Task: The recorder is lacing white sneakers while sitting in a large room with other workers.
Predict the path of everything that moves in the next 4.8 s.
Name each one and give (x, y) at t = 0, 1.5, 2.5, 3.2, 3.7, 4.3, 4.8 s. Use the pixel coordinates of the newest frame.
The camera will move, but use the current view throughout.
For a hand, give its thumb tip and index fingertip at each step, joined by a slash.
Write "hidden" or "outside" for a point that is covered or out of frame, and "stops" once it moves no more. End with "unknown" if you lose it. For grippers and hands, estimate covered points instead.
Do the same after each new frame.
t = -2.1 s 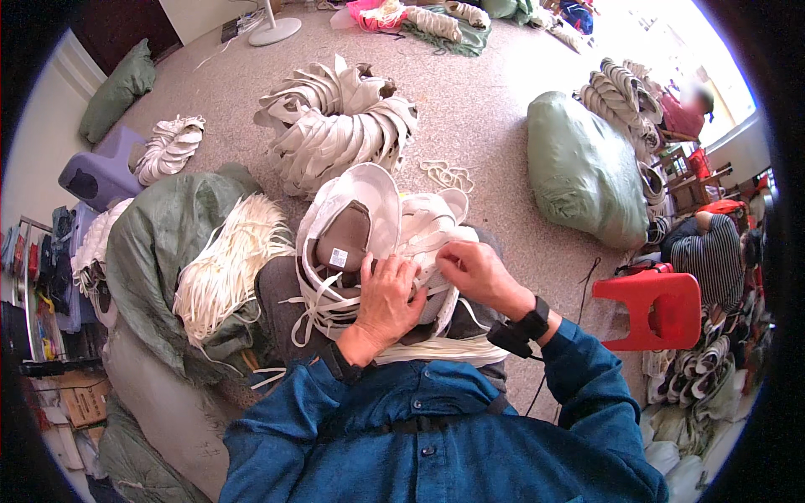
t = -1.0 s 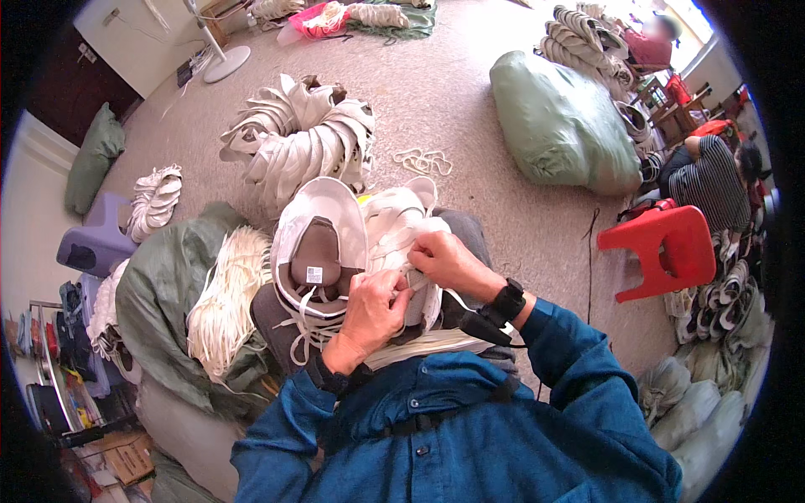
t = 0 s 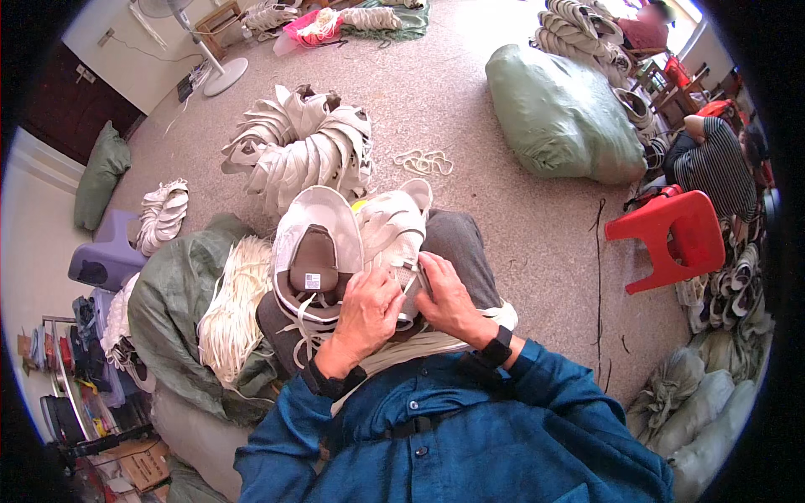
flat white shoelace: (410, 279) (402, 298) (403, 377) (410, 264) (410, 268) (394, 352) (402, 306)
left hand: (404, 296)/(398, 293) (410, 320)/(399, 321) (401, 487)/(402, 480) (361, 327)/(367, 346) (354, 340)/(365, 352) (414, 303)/(422, 306) (406, 332)/(403, 340)
right hand: (422, 292)/(422, 254) (425, 302)/(414, 265) (433, 320)/(422, 288) (472, 178)/(458, 179) (468, 192)/(450, 192) (389, 443)/(366, 446) (427, 295)/(415, 301)

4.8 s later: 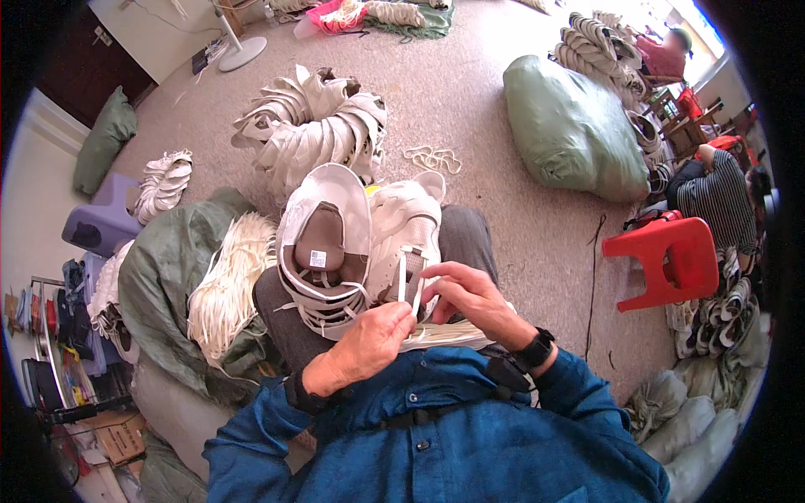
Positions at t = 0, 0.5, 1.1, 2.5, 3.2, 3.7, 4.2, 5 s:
flat white shoelace: (410, 292) (418, 267) (428, 265) (407, 263) (406, 260) (405, 263) (403, 258) (377, 266)
left hand: (412, 319)/(407, 327) (349, 300)/(350, 317) (240, 252)/(242, 243) (427, 284)/(425, 266) (428, 286)/(426, 266) (422, 280)/(427, 264) (412, 275)/(423, 261) (293, 278)/(302, 283)
right hand: (437, 283)/(424, 288) (488, 261)/(471, 264) (611, 319)/(603, 326) (438, 277)/(437, 282) (443, 269)/(446, 269) (442, 269)/(448, 265) (428, 270)/(437, 274) (440, 281)/(446, 263)

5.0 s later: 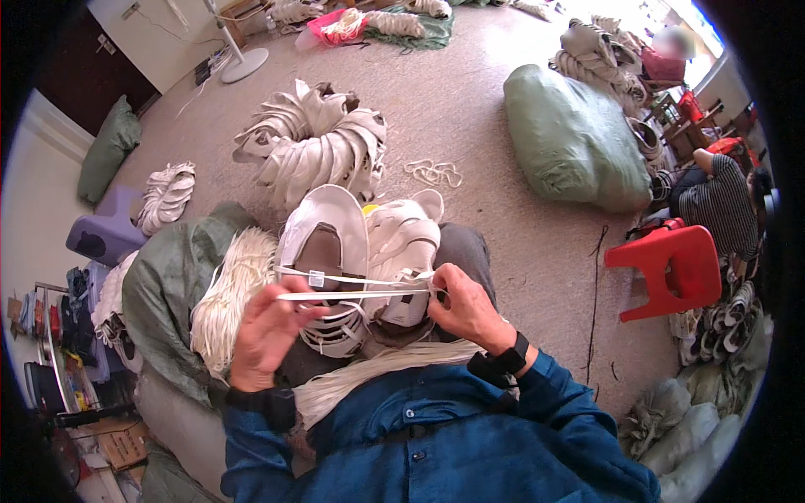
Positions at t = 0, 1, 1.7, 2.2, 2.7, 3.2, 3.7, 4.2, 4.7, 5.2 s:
flat white shoelace: (371, 289) (400, 277) (371, 289) (370, 292) (388, 296) (426, 277) (458, 276) (431, 278) stops
left hand: (288, 302)/(297, 307) (407, 287)/(410, 278) (317, 303)/(321, 299) (330, 343)/(325, 319) (371, 306)/(370, 306) (379, 309)/(382, 296) (382, 275)/(388, 270) (389, 266)/(391, 263) (398, 276)/(398, 270) (391, 286)/(391, 269)
right hand: (434, 301)/(440, 284) (413, 283)/(415, 298) (432, 296)/(438, 287) (426, 304)/(435, 286) (427, 296)/(425, 278) (471, 240)/(454, 249) (552, 264)/(542, 263) (489, 285)/(485, 270) (424, 312)/(427, 288) (401, 286)/(409, 281)

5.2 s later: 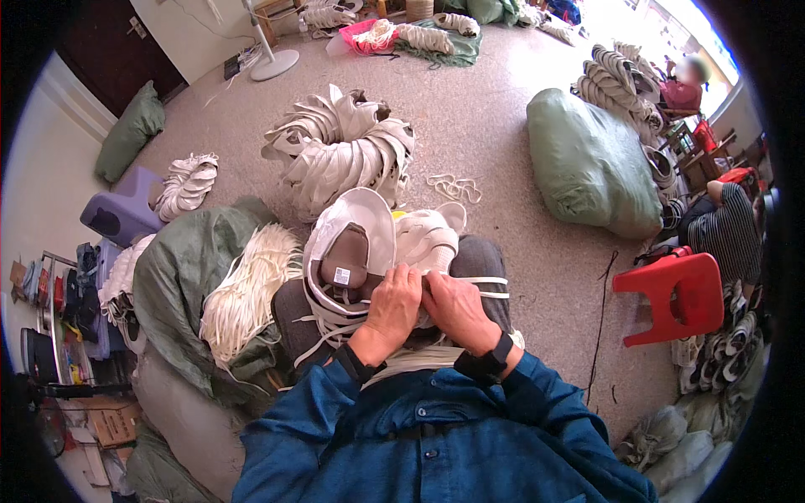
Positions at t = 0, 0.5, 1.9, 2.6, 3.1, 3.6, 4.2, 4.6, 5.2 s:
flat white shoelace: (447, 284) (463, 292) (432, 285) (435, 289) (449, 297) (450, 288) (469, 297) (454, 290) (454, 288)
left hand: (413, 288)/(414, 272) (414, 285)/(413, 267) (427, 304)/(421, 292) (422, 301)/(415, 287) (426, 310)/(422, 292) (371, 284)/(375, 279) (447, 317)/(441, 307) (444, 315)/(440, 310) (438, 310)/(442, 302)
right hand: (422, 289)/(430, 285) (550, 330)/(552, 337) (438, 300)/(454, 301) (453, 305)/(464, 306) (479, 325)/(485, 333) (570, 279)/(566, 305) (647, 304)/(642, 300) (492, 309)/(487, 308) (453, 307)/(454, 302)

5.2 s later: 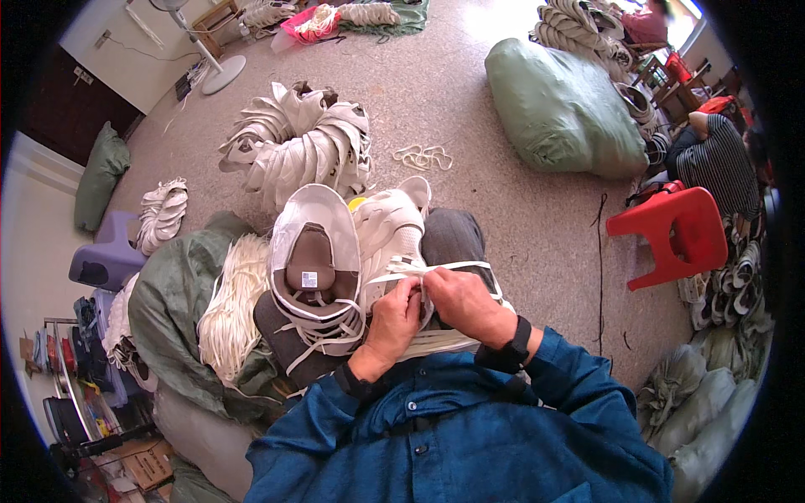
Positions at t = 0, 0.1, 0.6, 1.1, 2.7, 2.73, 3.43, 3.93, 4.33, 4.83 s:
flat white shoelace: (430, 269) (430, 268) (422, 273) (382, 281) (406, 282) (407, 282) (408, 279) (384, 298) (389, 293) (396, 282)
left hand: (417, 295)/(420, 285) (416, 292)/(418, 281) (371, 306)/(377, 312) (337, 285)/(346, 287) (389, 292)/(389, 281) (389, 290)/(390, 280) (401, 307)/(397, 296) (310, 358)/(312, 356) (357, 357)/(355, 342) (375, 302)/(378, 285)
right hand: (432, 290)/(432, 284) (431, 290)/(429, 282) (421, 306)/(428, 276) (416, 286)/(422, 281) (426, 321)/(429, 316) (427, 322)/(429, 315) (424, 294)/(434, 288) (430, 298)/(435, 288) (424, 301)/(427, 274) (412, 271)/(410, 265)

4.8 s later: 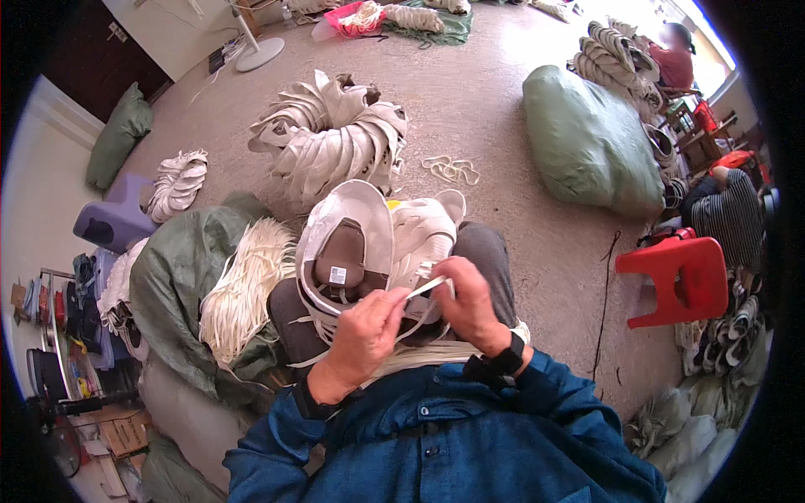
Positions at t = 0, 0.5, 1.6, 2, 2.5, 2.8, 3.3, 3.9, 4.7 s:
flat white shoelace: (423, 289) (463, 280) (441, 273) (439, 272) (456, 291) (433, 282) (431, 287) (445, 284) (445, 277)
left hand: (401, 307)/(407, 290) (399, 282)/(402, 278) (409, 295)/(407, 278) (404, 287)/(402, 274) (407, 282)/(409, 267) (411, 291)/(415, 282) (408, 276)/(418, 266) (416, 299)/(411, 285) (422, 323)/(430, 316)
right hand: (438, 281)/(437, 274) (548, 270)/(539, 271) (427, 290)/(420, 293) (427, 288)/(430, 289) (556, 313)/(559, 310) (459, 292)/(457, 285) (453, 286)/(455, 290) (494, 284)/(496, 297) (437, 303)/(424, 297)

